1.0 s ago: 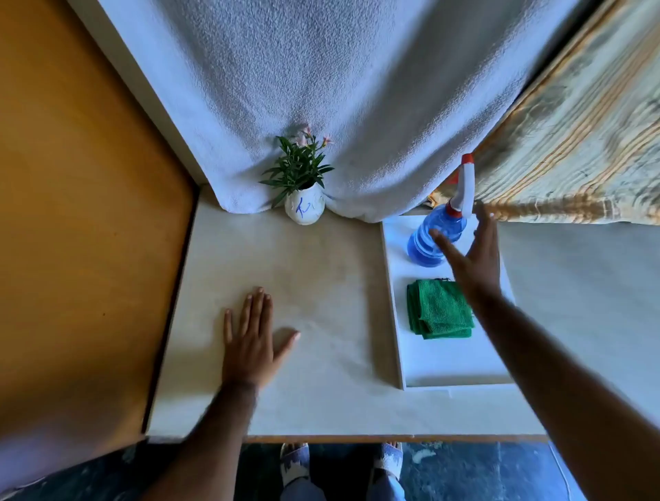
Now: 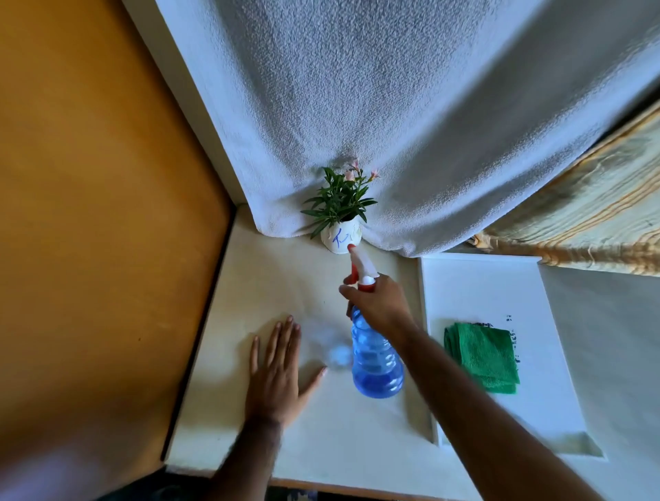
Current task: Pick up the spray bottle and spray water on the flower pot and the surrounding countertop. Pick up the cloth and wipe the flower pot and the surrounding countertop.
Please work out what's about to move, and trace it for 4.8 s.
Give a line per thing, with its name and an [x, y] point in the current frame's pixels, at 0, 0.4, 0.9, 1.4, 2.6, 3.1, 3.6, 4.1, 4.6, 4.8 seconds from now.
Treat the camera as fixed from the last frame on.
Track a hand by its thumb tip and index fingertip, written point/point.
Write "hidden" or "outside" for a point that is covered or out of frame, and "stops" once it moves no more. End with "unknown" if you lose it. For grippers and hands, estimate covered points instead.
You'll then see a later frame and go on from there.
blue spray bottle: [373, 336] [370, 325] [370, 324] [471, 261] [484, 264] stops
folded green cloth: [483, 356] [483, 356] [483, 356] [483, 356] [477, 356] [387, 318] [333, 251] [328, 271] [325, 252] [316, 256]
right hand: [343, 288]/[347, 289] [338, 268]/[348, 284] [344, 273]/[350, 282] [474, 234]/[473, 213] [464, 393]/[478, 341] [396, 329]/[381, 309] [341, 264]/[328, 255] [342, 271]/[322, 267] [334, 256]/[317, 252] [328, 260]/[308, 256]

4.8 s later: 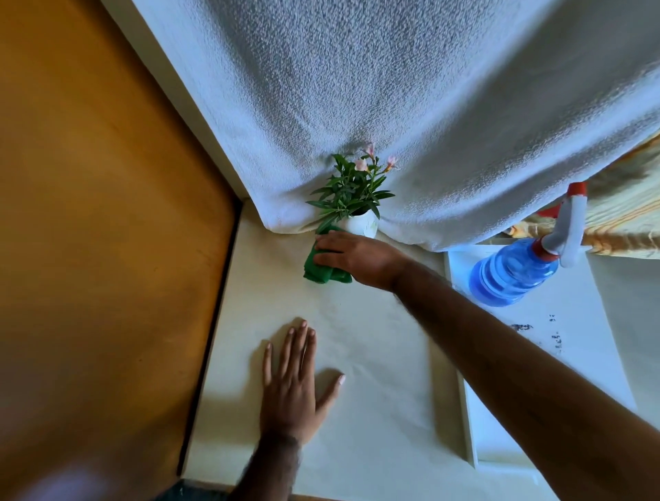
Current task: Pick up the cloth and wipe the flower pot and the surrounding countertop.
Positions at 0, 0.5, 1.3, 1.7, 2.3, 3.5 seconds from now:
folded green cloth: [329, 256] [334, 266] [361, 272] [365, 255] [353, 269] [427, 321]
right hand: [343, 260]/[320, 256] [344, 270]/[326, 269] [371, 278]/[355, 273] [379, 262]/[361, 252] [362, 274]/[345, 269] [446, 325]/[426, 292]

